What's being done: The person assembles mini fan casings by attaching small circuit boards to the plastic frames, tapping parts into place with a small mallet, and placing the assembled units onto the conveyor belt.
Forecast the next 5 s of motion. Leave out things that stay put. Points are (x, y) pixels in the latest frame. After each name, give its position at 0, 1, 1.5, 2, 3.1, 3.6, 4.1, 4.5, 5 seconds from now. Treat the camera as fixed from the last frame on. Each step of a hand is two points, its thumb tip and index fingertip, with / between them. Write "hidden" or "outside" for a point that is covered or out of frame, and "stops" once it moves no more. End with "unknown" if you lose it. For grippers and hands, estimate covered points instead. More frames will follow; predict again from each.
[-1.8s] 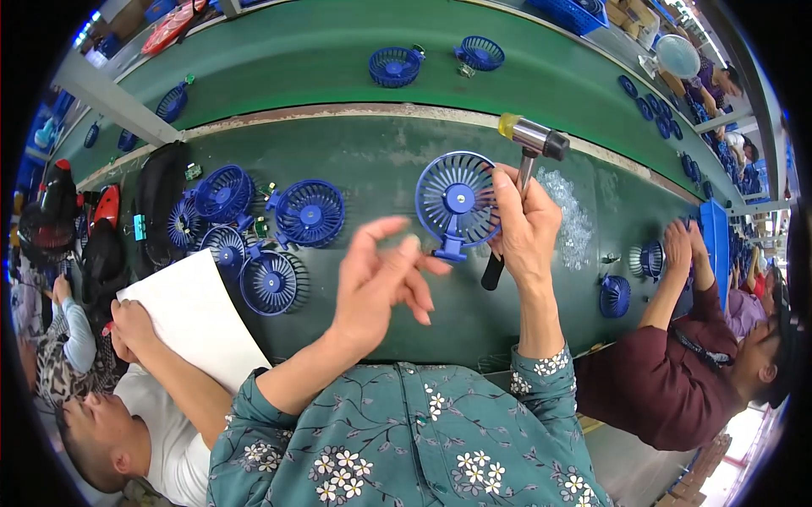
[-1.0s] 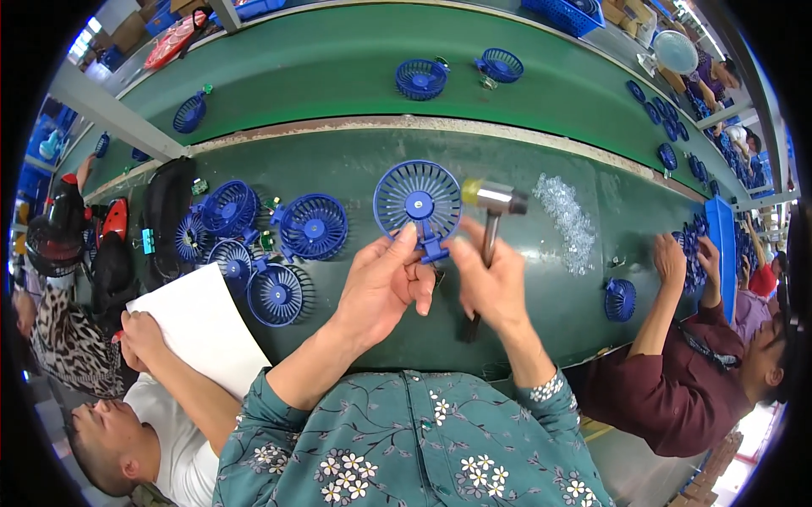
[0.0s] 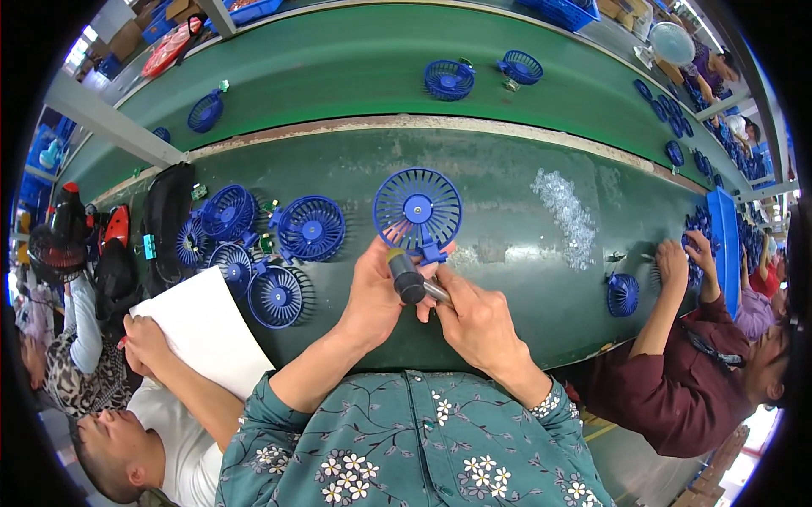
small mallet with yellow and black head: (434, 290) (444, 319) (463, 258) (478, 262) (488, 212) (471, 229) (541, 232) (562, 214) (554, 212)
blue fan casing with circuit board: (417, 209) (456, 240) (422, 209) (415, 217) (406, 271) (395, 273) (408, 273) (410, 273) (415, 271)
left hand: (429, 262)/(423, 227) (424, 293)/(390, 215) (414, 255)/(398, 212) (426, 259)/(398, 210) (443, 299)/(443, 277) (431, 301)/(430, 281) (426, 309)/(432, 284) (429, 308)/(419, 261) (431, 296)/(415, 239)
right hand: (443, 298)/(439, 266) (448, 302)/(435, 270) (433, 286)/(438, 256) (460, 279)/(467, 267) (462, 227)/(464, 233) (467, 241)/(469, 225) (534, 244)/(534, 250) (556, 222)/(561, 226) (528, 223)/(523, 220)

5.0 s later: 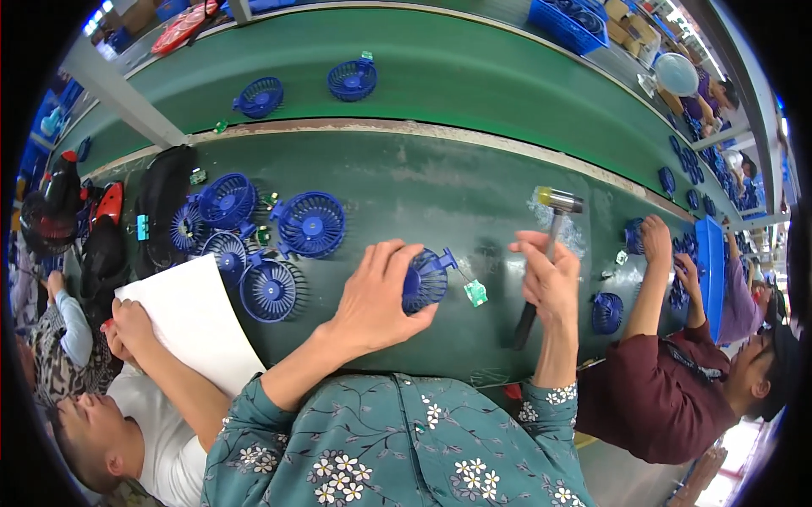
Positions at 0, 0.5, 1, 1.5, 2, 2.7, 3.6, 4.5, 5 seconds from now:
small mallet with yellow and black head: (553, 234) (496, 243) (504, 240) (561, 227) (536, 239) (511, 225) (475, 209) (463, 268) (457, 283)
blue fan casing with circuit board: (420, 280) (442, 296) (443, 282) (489, 126) (548, 136) stops
blue fan casing with circuit board: (351, 80) (351, 80) (351, 80) (351, 80) (420, 93) (460, 248) (427, 227) (419, 228) (371, 281)
left hand: (426, 306)/(417, 248) (441, 325)/(444, 261) (445, 315)/(441, 247) (474, 147)/(465, 114) (435, 121)/(423, 119) (401, 241)/(408, 241) (426, 250)/(443, 256) (423, 253)/(428, 251) (439, 248)/(442, 269)
right hand: (527, 243)/(522, 239) (477, 247)/(463, 260) (481, 254)/(464, 253) (536, 218)/(527, 215) (510, 237)/(498, 236) (488, 235)/(474, 234) (451, 220)/(452, 220) (456, 294)/(464, 277) (456, 290)/(451, 275)

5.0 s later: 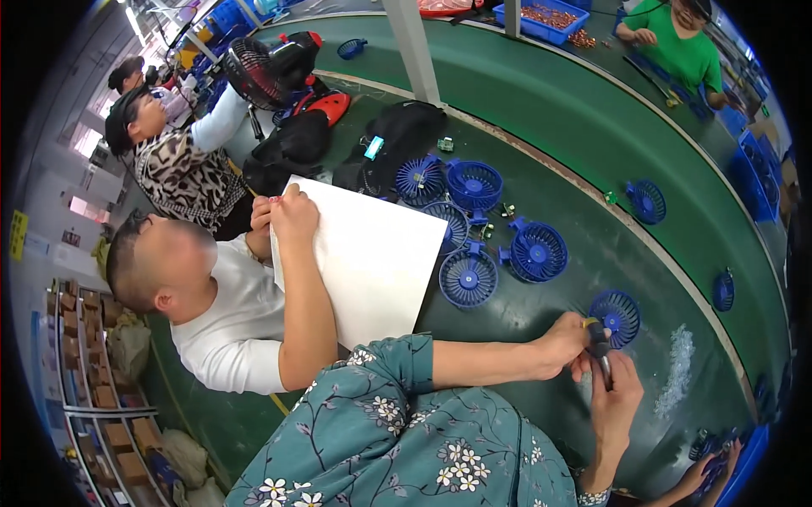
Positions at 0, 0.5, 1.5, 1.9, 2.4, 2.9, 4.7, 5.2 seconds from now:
small mallet with yellow and black head: (604, 363) (613, 350) (606, 370) (674, 365) (679, 350) (641, 350) (620, 357) (669, 366)
blue fan casing with circuit board: (613, 318) (595, 318) (585, 329) (591, 333) (582, 336) (597, 351) (595, 354) (637, 191)
blue fan casing with circuit board: (538, 252) (538, 252) (538, 252) (538, 252) (538, 252) (538, 252) (538, 252) (563, 269)
left hand: (608, 328)/(599, 346) (595, 320)/(587, 342) (552, 364)/(572, 350) (557, 363)/(575, 343) (559, 366)/(581, 321) (568, 379)/(600, 331) (594, 349)/(584, 326) (586, 266)/(585, 245)
right hand: (599, 368)/(604, 354) (600, 351)/(606, 345) (609, 379)/(609, 375) (666, 365)/(666, 369) (672, 353)/(672, 360) (629, 351)/(616, 352) (609, 354)/(609, 370) (654, 355)/(649, 354)

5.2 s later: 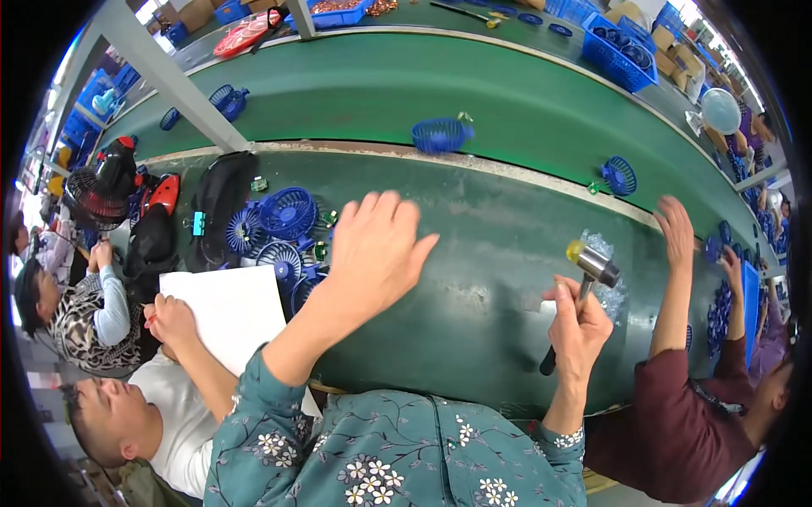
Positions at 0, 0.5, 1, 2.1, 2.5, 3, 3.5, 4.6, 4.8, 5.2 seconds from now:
small mallet with yellow and black head: (584, 292) (502, 303) (549, 270) (513, 299) (506, 304) (501, 305) (504, 307) (538, 290) (536, 264) (514, 265)
blue fan casing with circuit board: (398, 257) (432, 268) (510, 302) (456, 252) (462, 260) (459, 256) (464, 264) (472, 287) (465, 295) (454, 306)
blue fan casing with circuit board: (232, 104) (232, 104) (232, 104) (232, 104) (232, 104) (232, 104) (232, 104) (232, 104) (232, 104) (338, 94)
left hand: (428, 240)/(414, 221) (460, 307)/(454, 301) (443, 294)/(439, 272) (449, 274)/(459, 283) (458, 287)/(471, 289) (461, 285)/(472, 283) (462, 293)/(470, 288) (450, 274)/(447, 283) (409, 170)/(402, 166) (347, 127)/(345, 115)
right hand: (558, 289)/(553, 289) (482, 309)/(477, 298) (537, 273)/(527, 296) (470, 325)/(484, 299) (476, 333)/(490, 302) (483, 332)/(494, 313) (489, 331)/(503, 317) (498, 300)/(504, 296) (503, 280)/(505, 286) (489, 282)/(490, 290)

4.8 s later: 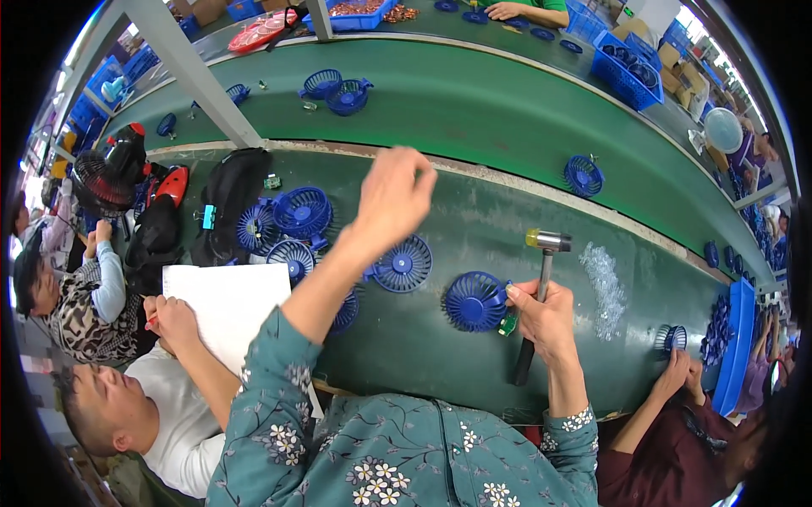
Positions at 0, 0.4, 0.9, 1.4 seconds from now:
small mallet with yellow and black head: (544, 274) (522, 274) (519, 267) (505, 269)
blue fan casing with circuit board: (476, 302) (464, 313) (463, 304) (456, 305)
blue fan casing with circuit board: (348, 98) (356, 98) (395, 165) (354, 213)
left hand: (426, 178)/(419, 173) (362, 131)/(361, 119) (431, 194)/(439, 188) (421, 278)/(422, 257)
right hand: (512, 288)/(514, 294) (497, 289)/(498, 298) (494, 279)/(497, 291) (484, 284)/(492, 293)

